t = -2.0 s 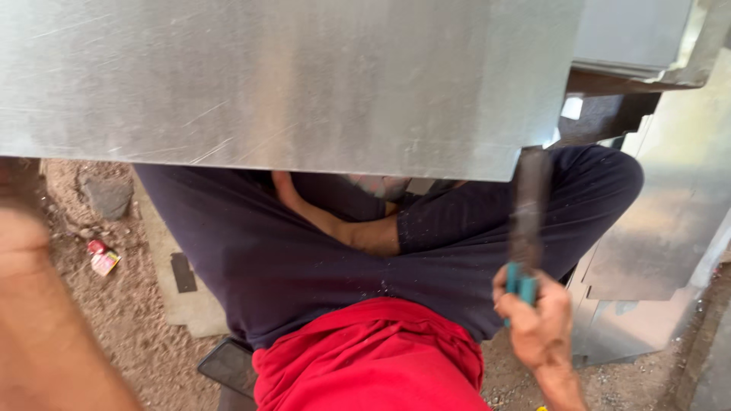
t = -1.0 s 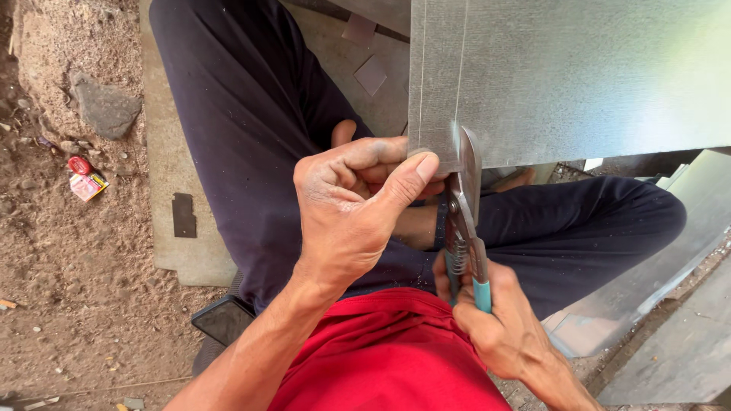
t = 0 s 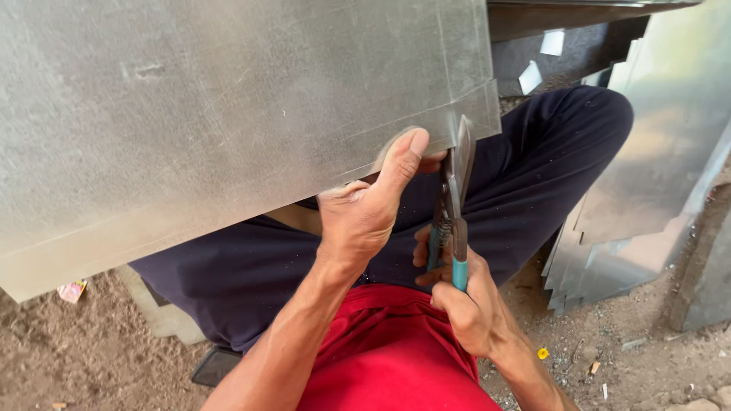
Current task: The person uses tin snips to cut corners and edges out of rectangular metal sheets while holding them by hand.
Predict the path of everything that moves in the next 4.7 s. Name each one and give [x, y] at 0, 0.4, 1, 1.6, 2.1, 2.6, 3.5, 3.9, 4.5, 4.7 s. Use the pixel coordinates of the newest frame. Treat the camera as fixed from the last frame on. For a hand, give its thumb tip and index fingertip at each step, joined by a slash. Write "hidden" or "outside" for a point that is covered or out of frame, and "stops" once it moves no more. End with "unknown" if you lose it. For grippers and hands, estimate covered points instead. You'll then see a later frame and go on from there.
tin snips with teal handles: [453, 211] [455, 199] [457, 249] [391, 251] [273, 242] [308, 230] [504, 192] [492, 202] [469, 229] [484, 259]
galvanized metal sheet: [234, 114] [235, 116] [134, 106] [383, 21] [321, 42] [325, 54] [278, 86] [278, 80] outside outside
left hand: [419, 144]/[422, 132] [421, 149]/[417, 130] [411, 125]/[400, 106] [242, 176]/[256, 171] [242, 179]/[253, 161] [206, 100]/[233, 137] [468, 147]/[461, 134] [465, 149]/[458, 139] [303, 156]/[272, 114] [382, 193]/[368, 192]
right hand: [441, 289]/[420, 241] [448, 288]/[432, 268] [456, 294]/[441, 280] [428, 291]/[421, 284] [375, 302]/[344, 248] [386, 278]/[385, 278] [458, 279]/[436, 235] [466, 259]/[462, 255] [452, 277]/[444, 268] [448, 280]/[437, 279]

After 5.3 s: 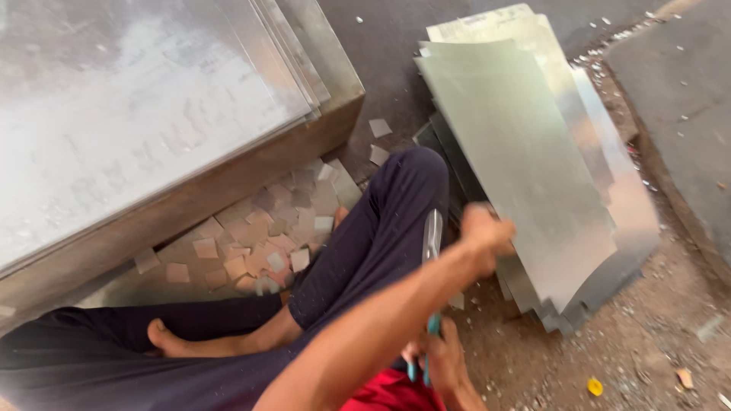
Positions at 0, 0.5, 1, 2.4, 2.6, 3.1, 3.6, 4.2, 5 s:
tin snips with teal handles: [429, 291] [337, 326] [337, 326] [309, 316] [257, 333] [256, 318] [213, 331] [173, 353] [151, 350]
galvanized metal sheet: [520, 166] [494, 161] [423, 191] stops
galvanized metal sheet: [131, 103] [131, 103] [131, 103] outside outside outside outside outside outside
left hand: [515, 223]/[510, 215] [399, 270]/[395, 228] [386, 265]/[384, 224] outside/[30, 354] [183, 337]/[202, 327] [90, 356]/[98, 325] [79, 368]/[83, 345] [76, 359]/[88, 345] [13, 313]/[54, 338]
right hand: [410, 335]/[410, 341] [413, 92]/[423, 66] [419, 53]/[424, 45] [365, 325]/[362, 325] [332, 342]/[331, 345] [337, 352]/[326, 347] [310, 351]/[289, 323] [276, 388]/[270, 339] [260, 366]/[264, 363]

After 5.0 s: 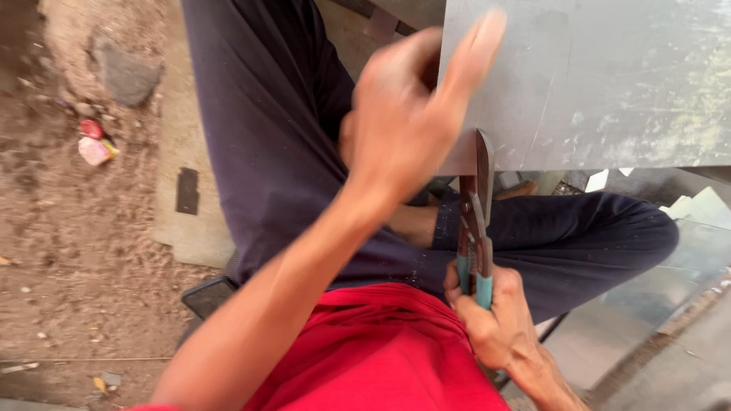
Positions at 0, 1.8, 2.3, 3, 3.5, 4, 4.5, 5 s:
tin snips with teal handles: [476, 223] [570, 300] [481, 247] [480, 221] [552, 280] [576, 262] [554, 298] [534, 271]
galvanized metal sheet: [588, 85] [476, 78] [638, 129] [616, 112] [535, 95] [575, 119] [523, 83] hidden
left hand: [477, 54]/[437, 107] [238, 109]/[285, 88] [466, 176]/[463, 157] [484, 73]/[452, 120] [584, 204]/[570, 191] [597, 213]/[587, 193] [641, 217]/[620, 204] unknown
right hand: [462, 297]/[455, 291] [505, 319]/[497, 304] [463, 332]/[439, 268] [464, 297]/[460, 292] [495, 336]/[481, 282] [510, 315]/[501, 290] [509, 329]/[501, 319] [483, 318]/[472, 312]

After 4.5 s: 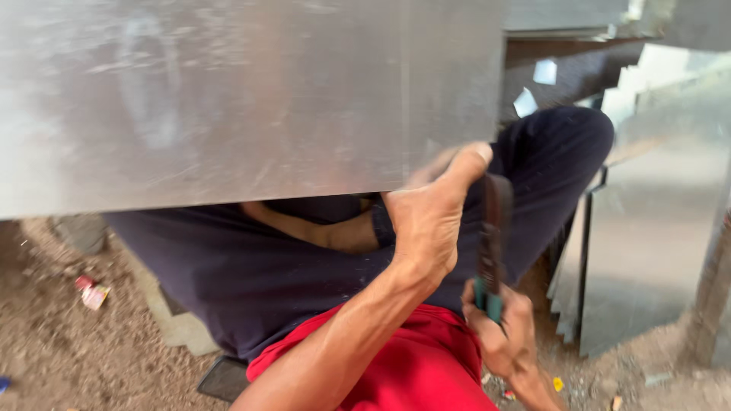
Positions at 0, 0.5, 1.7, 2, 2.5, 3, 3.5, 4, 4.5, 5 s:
tin snips with teal handles: [491, 251] [461, 228] [366, 212] [428, 245] [471, 228] [479, 229] [489, 260] [368, 222] [375, 213] [448, 232]
galvanized metal sheet: [251, 97] hidden [383, 58] [260, 89] [290, 112] [275, 106] [232, 115] [402, 64] [396, 71] [274, 80]
right hand: [479, 298]/[472, 290] [448, 296]/[438, 294] [376, 285]/[381, 285] [445, 316]/[416, 275] [453, 306]/[434, 260] [485, 279]/[476, 275] [457, 303]/[448, 291] [382, 313]/[358, 261] [382, 286]/[381, 284] [452, 309]/[421, 268]

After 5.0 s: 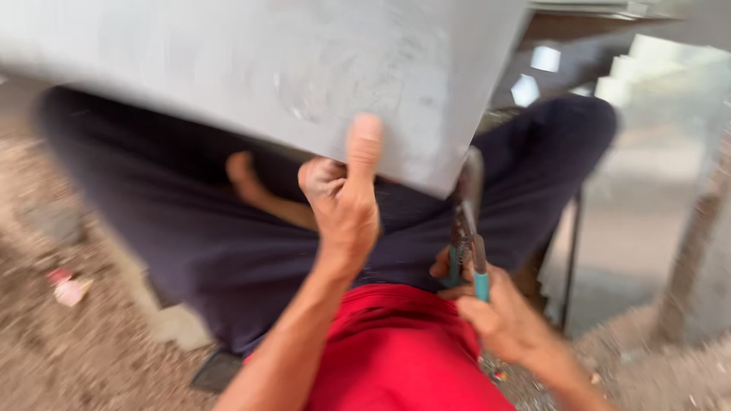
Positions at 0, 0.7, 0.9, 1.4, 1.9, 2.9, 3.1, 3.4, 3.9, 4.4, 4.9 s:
tin snips with teal handles: [467, 228] [494, 208] [493, 213] [489, 239] [485, 301] [455, 213] [447, 205] [406, 215] [365, 185] [377, 184] [486, 218]
galvanized metal sheet: [297, 69] [316, 104] [312, 99] [289, 57] [657, 136] [652, 178] stops
galvanized metal sheet: [594, 2] [594, 2] [594, 2] [594, 2] [594, 2] [594, 2] outside outside outside outside [262, 76]
left hand: [368, 123]/[374, 165] [492, 147]/[488, 139] [483, 149]/[479, 141] [456, 176]/[431, 135] [620, 246]/[595, 212] [194, 72]/[125, 29] [59, 86]/[83, 98] [258, 159]/[271, 154] [257, 146]/[268, 132] [230, 88]/[252, 115] [436, 125]/[432, 132]
right hand: [472, 305]/[438, 264] [477, 288]/[464, 270] [484, 270]/[471, 269] [492, 298]/[484, 291] [480, 310]/[465, 305] [452, 271]/[442, 262] [441, 266]/[433, 262] [425, 278]/[409, 261] [385, 277]/[354, 226] [387, 253]/[388, 251] [476, 298]/[450, 244]

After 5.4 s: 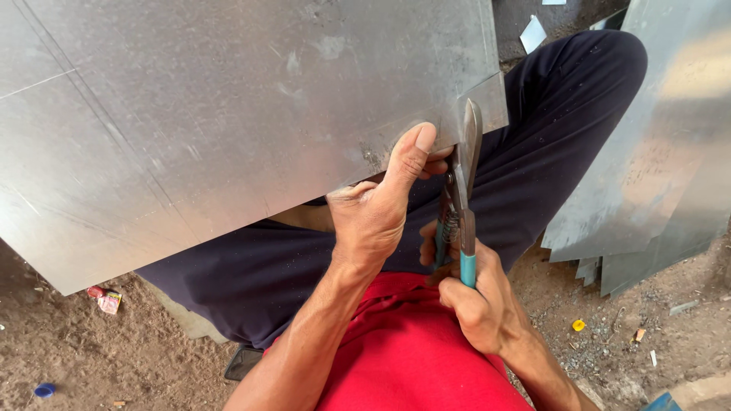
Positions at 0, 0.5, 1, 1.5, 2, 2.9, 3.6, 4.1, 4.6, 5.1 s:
tin snips with teal handles: [459, 196] [457, 205] [438, 224] [324, 215] [333, 210] [462, 194] [463, 212] [456, 220] [343, 220] [340, 204]
galvanized metal sheet: [246, 108] [206, 112] [85, 141] [304, 40] [308, 50] [250, 119] [201, 113] [120, 155] [303, 33] [291, 55]
left hand: [424, 140]/[428, 128] [393, 128]/[378, 117] outside/[28, 208] [201, 198]/[207, 183] [180, 175]/[201, 176] [436, 137]/[432, 121] [425, 113]/[421, 111] outside [216, 200]/[225, 182] [203, 203]/[211, 196]
right hand: [449, 286]/[430, 243] [482, 259]/[478, 258] [436, 284]/[435, 283] [351, 312]/[325, 257] [352, 285]/[354, 283] [448, 279]/[428, 231] [475, 264]/[472, 257] [454, 278]/[446, 275] [371, 312]/[341, 262] [367, 280]/[360, 270]

